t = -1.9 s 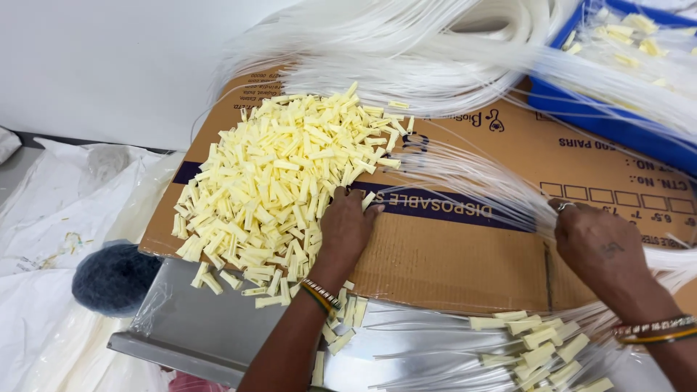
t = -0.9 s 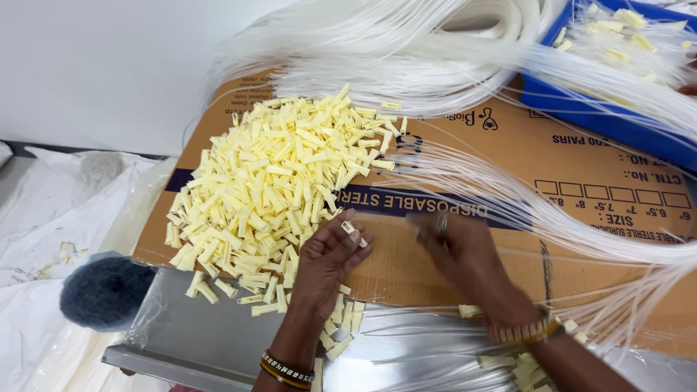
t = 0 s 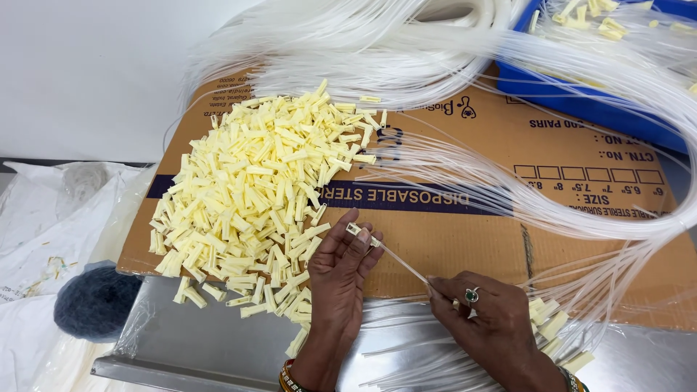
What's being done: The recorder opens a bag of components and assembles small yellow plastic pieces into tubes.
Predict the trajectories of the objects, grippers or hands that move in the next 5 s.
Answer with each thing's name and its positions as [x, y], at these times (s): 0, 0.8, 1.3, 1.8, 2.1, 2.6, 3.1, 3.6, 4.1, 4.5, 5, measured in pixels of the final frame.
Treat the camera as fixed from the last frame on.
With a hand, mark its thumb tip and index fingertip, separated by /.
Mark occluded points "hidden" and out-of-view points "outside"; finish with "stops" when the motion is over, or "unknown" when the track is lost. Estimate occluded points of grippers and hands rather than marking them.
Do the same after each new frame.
small yellow plastic piece: [363, 234] [450, 296] hidden hidden hidden hidden hidden hidden hidden hidden hidden
small yellow plastic piece: hidden hidden hidden [313, 246] [340, 245] [381, 249] [396, 247] [431, 280] hidden hidden hidden
small yellow plastic piece: hidden hidden hidden hidden hidden hidden hidden hidden [319, 219] [350, 232] [367, 238]
thin clear tube: hidden hidden hidden hidden [402, 222] [408, 271] [416, 261] [445, 289] hidden hidden hidden
left hand: [364, 238]/[358, 213] [394, 259]/[399, 246] [369, 159]/[375, 156] [317, 251]/[316, 224] [340, 255]/[335, 225] [385, 253]/[379, 226] [400, 254]/[390, 226] [429, 282]/[428, 257] [321, 224]/[314, 220] [346, 228]/[348, 212] [368, 242]/[358, 228]
right hand: [433, 295]/[432, 283] [474, 311]/[470, 298] [526, 234]/[519, 230] [527, 196]/[531, 200] [433, 236]/[426, 226] [418, 285]/[418, 276] [423, 270]/[421, 263] [447, 298]/[431, 274] [534, 256]/[530, 245] [509, 213]/[507, 208] [424, 287]/[421, 275]

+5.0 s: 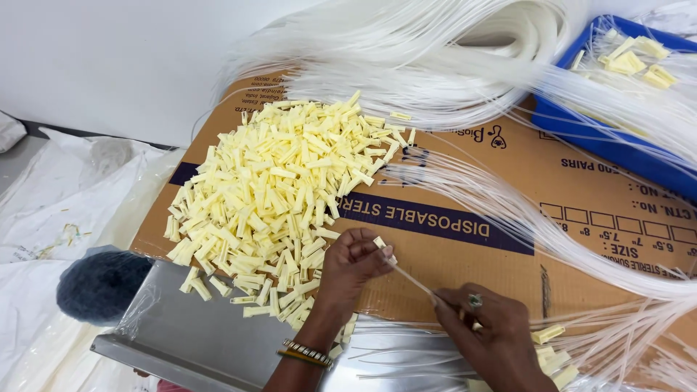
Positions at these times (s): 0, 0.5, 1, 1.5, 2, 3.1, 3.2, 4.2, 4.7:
small yellow plastic piece: [384, 249] [417, 266] [419, 276] [420, 292] [453, 319] hidden hidden hidden hidden
small yellow plastic piece: hidden hidden hidden hidden hidden [352, 305] [342, 306] [379, 264] [375, 256]
thin clear tube: [419, 285] [443, 290] [448, 301] [440, 310] [427, 302] hidden hidden hidden hidden
thin clear tube: hidden hidden hidden hidden hidden hidden hidden [428, 252] [419, 293]
left hand: [385, 253]/[377, 238] [422, 274]/[418, 250] [427, 287]/[416, 264] [414, 294]/[403, 279] [404, 285]/[389, 278] [345, 328]/[350, 319] [325, 326]/[331, 317] [378, 271]/[379, 239] [371, 261]/[373, 238]
right hand: [439, 306]/[436, 294] [455, 310]/[458, 289] [460, 312]/[451, 303] [437, 312]/[432, 332] [476, 332]/[473, 310] outside/[462, 368] outside/[462, 368] [462, 267]/[454, 257] [443, 322]/[442, 311]

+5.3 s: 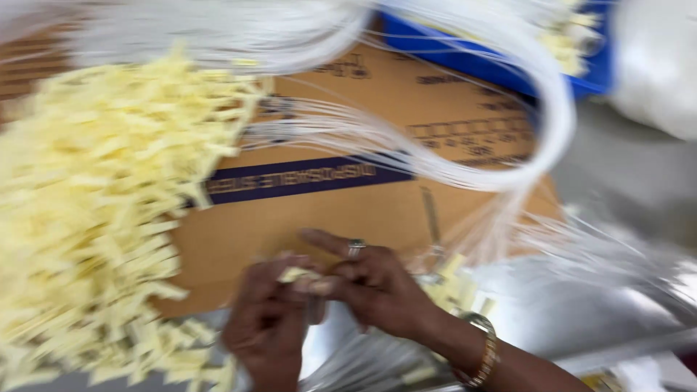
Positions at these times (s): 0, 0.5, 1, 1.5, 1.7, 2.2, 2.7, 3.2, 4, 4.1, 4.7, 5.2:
small yellow plastic piece: hidden hidden hidden [262, 220] [270, 233] [273, 241] [292, 235] [337, 254] [381, 278] [381, 278] hidden hidden
small yellow plastic piece: hidden hidden hidden hidden hidden hidden hidden hidden hidden [210, 211] [253, 230] [275, 229]
thin clear tube: hidden hidden hidden hidden [319, 217] [321, 264] [337, 256] [354, 264] [331, 289] [331, 289] hidden hidden
thin clear tube: hidden hidden hidden hidden hidden hidden hidden hidden hidden hidden [253, 275] [272, 263]
bundle of long clear tubes: [419, 159] [444, 176] [418, 160] [407, 160] stops
left hand: [304, 281]/[289, 262] [307, 314]/[307, 308] [245, 227]/[226, 219] [259, 229]/[243, 208] [275, 239]/[258, 225] [278, 242]/[269, 225] [284, 232]/[283, 210] [332, 257]/[326, 241] [224, 212]/[229, 210] [237, 204]/[217, 197] [271, 230]/[262, 210] [288, 227]/[286, 204]
right hand: [332, 279]/[319, 238] [493, 222]/[494, 185] [469, 198]/[463, 177] [425, 183]/[425, 179] [353, 226]/[344, 214] [346, 267]/[342, 260] [363, 274]/[362, 261] [356, 271]/[355, 251] [429, 197]/[425, 192] [427, 191]/[425, 189] [321, 265]/[314, 254] [331, 260]/[330, 254]

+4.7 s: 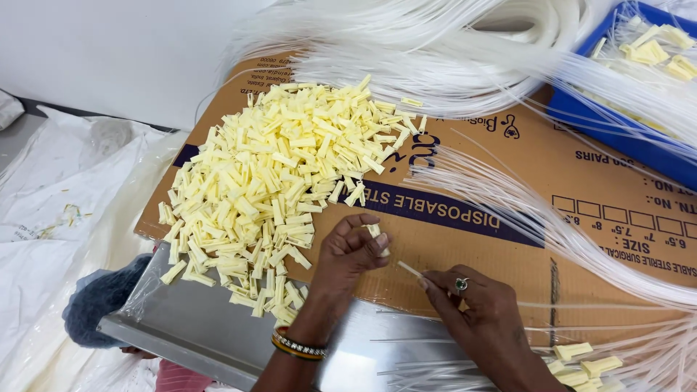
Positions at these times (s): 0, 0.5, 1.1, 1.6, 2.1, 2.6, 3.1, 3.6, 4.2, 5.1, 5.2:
small yellow plastic piece: [377, 237] [400, 242] [425, 254] [441, 282] [538, 307] [538, 307] [538, 307] [538, 307] [538, 307] hidden hidden
small yellow plastic piece: [355, 195] [355, 195] [355, 195] [355, 195] [365, 215] [375, 236] [408, 253] [441, 275] [455, 281] hidden hidden
small yellow plastic piece: hidden hidden hidden hidden hidden hidden hidden hidden hidden [340, 217] [354, 229]
thin clear tube: [412, 271] [426, 267] [457, 275] [421, 267] [438, 276] [438, 276] hidden hidden hidden hidden hidden
thin clear tube: hidden hidden hidden hidden hidden [418, 251] [426, 271] [439, 280] [448, 289] hidden hidden
left hand: [386, 242]/[381, 223] [406, 244]/[407, 223] [429, 262]/[421, 232] [428, 273]/[447, 260] [365, 226]/[374, 213] [377, 241]/[378, 218] [408, 259]/[401, 229] [436, 287]/[433, 260] [437, 287]/[435, 264] [334, 217]/[343, 209] [344, 228]/[355, 218]
right hand: [427, 288]/[423, 276] [437, 287]/[436, 281] [463, 298]/[465, 265] [462, 303]/[452, 273] [558, 251]/[555, 246] [450, 266]/[441, 251] [434, 287]/[435, 273] [447, 276]/[437, 242] [454, 297]/[445, 311] [514, 295]/[509, 281] [533, 261]/[530, 254]

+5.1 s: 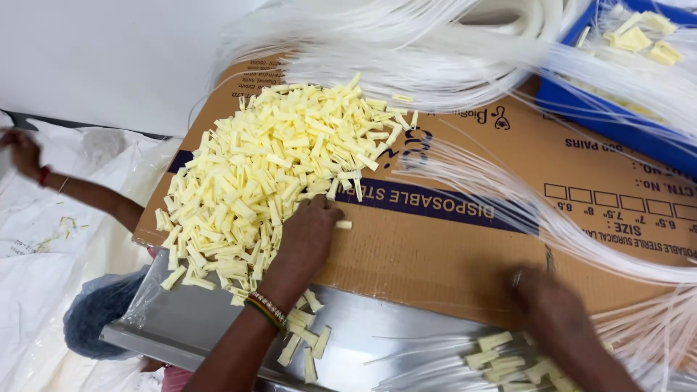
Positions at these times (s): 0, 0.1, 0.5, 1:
small yellow plastic piece: [342, 224] [356, 235] [377, 227] [379, 238]
left hand: [336, 225]/[344, 216] [346, 235]/[357, 225] [385, 232]/[373, 214] [383, 246]/[383, 223]
right hand: [516, 294]/[510, 281] [532, 260]/[529, 254] [526, 240]/[525, 240] [443, 269]/[436, 257]

